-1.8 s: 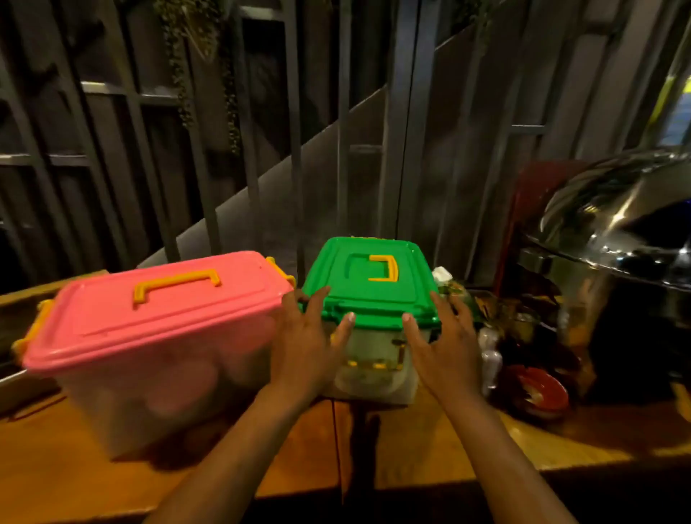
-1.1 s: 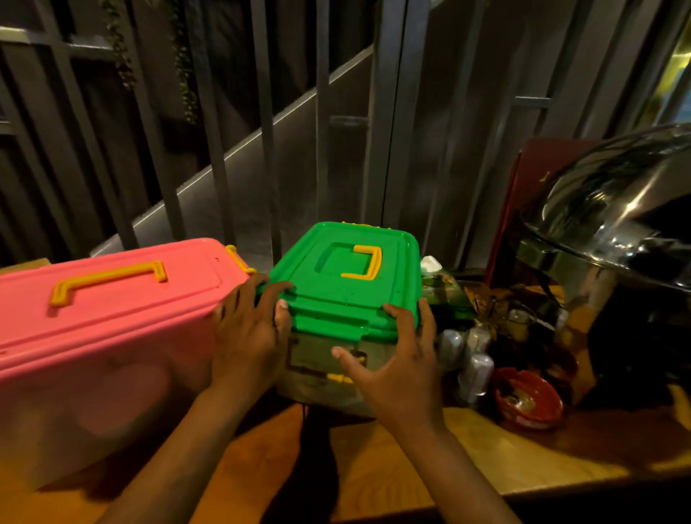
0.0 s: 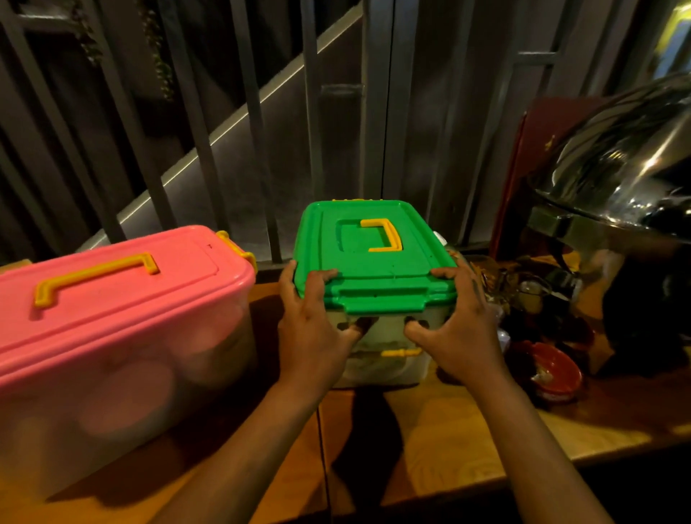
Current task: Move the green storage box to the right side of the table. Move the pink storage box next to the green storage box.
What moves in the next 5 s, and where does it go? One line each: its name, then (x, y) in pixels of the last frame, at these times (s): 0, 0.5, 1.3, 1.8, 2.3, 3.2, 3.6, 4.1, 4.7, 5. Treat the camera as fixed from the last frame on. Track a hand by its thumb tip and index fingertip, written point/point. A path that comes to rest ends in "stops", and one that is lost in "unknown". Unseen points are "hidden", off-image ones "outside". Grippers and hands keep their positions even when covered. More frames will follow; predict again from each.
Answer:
green-lidded storage box: (375, 286) (379, 271) (375, 269) (386, 268) stops
pink-lidded storage box: (119, 340) (119, 340) (119, 340) (119, 340) (136, 331) (141, 355) (152, 355) (206, 350) (238, 308) (242, 289)
left hand: (374, 320)/(339, 276) (379, 295)/(351, 256) (354, 304)/(330, 260) (98, 376)/(91, 336) outside outside outside (128, 424)/(93, 341) (202, 344)/(162, 285) (212, 314)/(178, 262)
right hand: (407, 321)/(434, 273) (413, 298)/(435, 254) (407, 293)/(432, 239) (194, 356)/(211, 311) outside outside/(24, 382) outside/(84, 371) (176, 435)/(207, 344) (236, 341)/(252, 271) (241, 308)/(257, 248)

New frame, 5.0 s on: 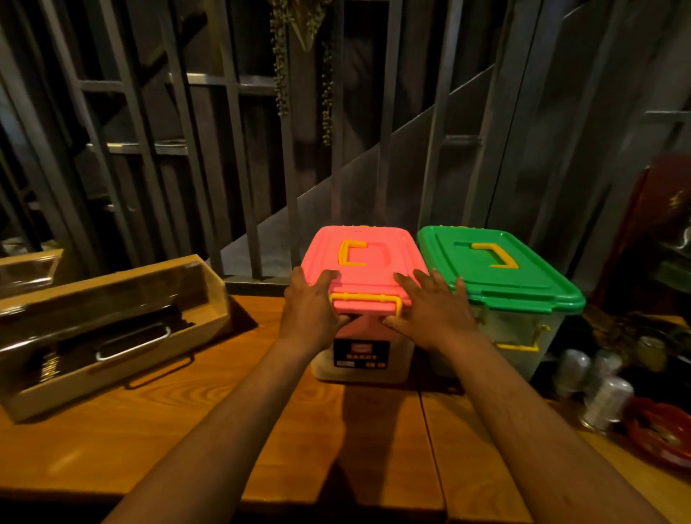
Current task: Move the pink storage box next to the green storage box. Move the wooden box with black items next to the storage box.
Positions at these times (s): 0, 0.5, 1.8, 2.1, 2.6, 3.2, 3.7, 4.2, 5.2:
pink-lidded storage box: (363, 300) (367, 295) (405, 287) stops
wooden box with black chopsticks: (111, 335) (111, 335) (111, 335) (123, 318) (118, 330) (166, 339) (234, 343) (242, 341) (257, 314)
left hand: (356, 316)/(333, 270) (353, 307)/(334, 263) outside outside (5, 311)/(10, 308) (63, 328)/(61, 327) (154, 346)/(139, 334) (187, 380)/(161, 329) (213, 339)/(192, 301)
right hand: (383, 314)/(397, 267) (380, 305)/(396, 259) outside/(11, 332) outside outside/(20, 332) (80, 386)/(108, 342) (180, 398)/(205, 352) (211, 396)/(225, 345) (239, 352)/(248, 310)

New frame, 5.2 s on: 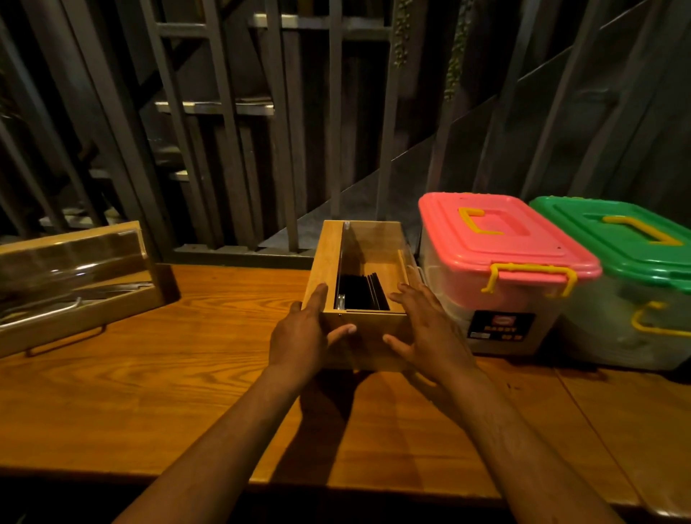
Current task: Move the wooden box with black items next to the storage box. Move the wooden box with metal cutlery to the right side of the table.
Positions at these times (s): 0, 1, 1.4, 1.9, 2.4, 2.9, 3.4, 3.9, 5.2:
wooden box with black chopsticks: (365, 292) (394, 288) stops
wooden box with metal cutlery: (76, 286) (76, 286) (76, 286) (81, 284) (72, 295) (68, 299) (112, 309) (156, 315) (249, 301)
left hand: (353, 322)/(319, 280) (22, 367)/(3, 331) outside outside outside outside outside (54, 374)/(39, 313) (197, 349)/(182, 295)
right hand: (384, 336)/(390, 291) (74, 348)/(88, 310) outside outside outside outside (18, 373)/(36, 327) (78, 383)/(102, 341) (231, 359)/(241, 322)

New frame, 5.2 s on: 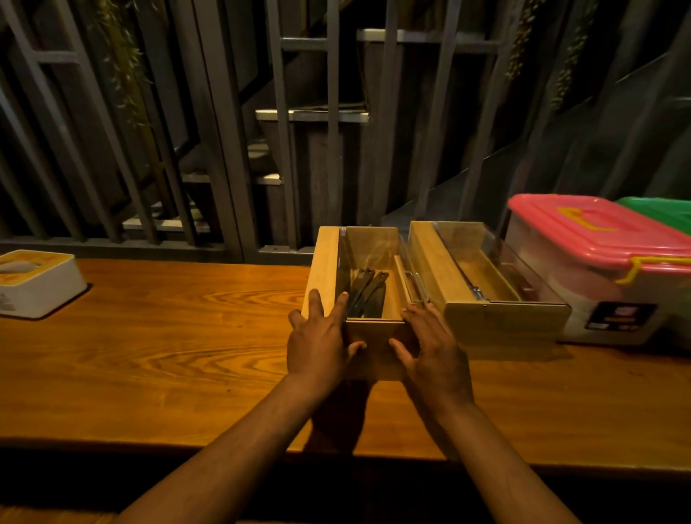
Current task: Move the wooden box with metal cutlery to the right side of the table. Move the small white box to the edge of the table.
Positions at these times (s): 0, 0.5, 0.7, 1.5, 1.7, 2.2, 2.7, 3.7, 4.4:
small white box with orange lid: (38, 283) (38, 283) (38, 283) (38, 283) (38, 283) (38, 283) (34, 282) (167, 311) (264, 295)
left hand: (359, 338)/(342, 287) (356, 322)/(342, 276) (357, 319)/(342, 272) (284, 319)/(271, 281) (176, 333)/(161, 296) outside outside (89, 325)/(94, 300) (218, 296)/(216, 282)
right hand: (394, 347)/(403, 312) (390, 326)/(396, 298) (387, 318)/(393, 293) (315, 317)/(324, 285) (220, 327)/(231, 294) outside/(1, 308) outside (120, 324)/(132, 314) (249, 303)/(255, 294)

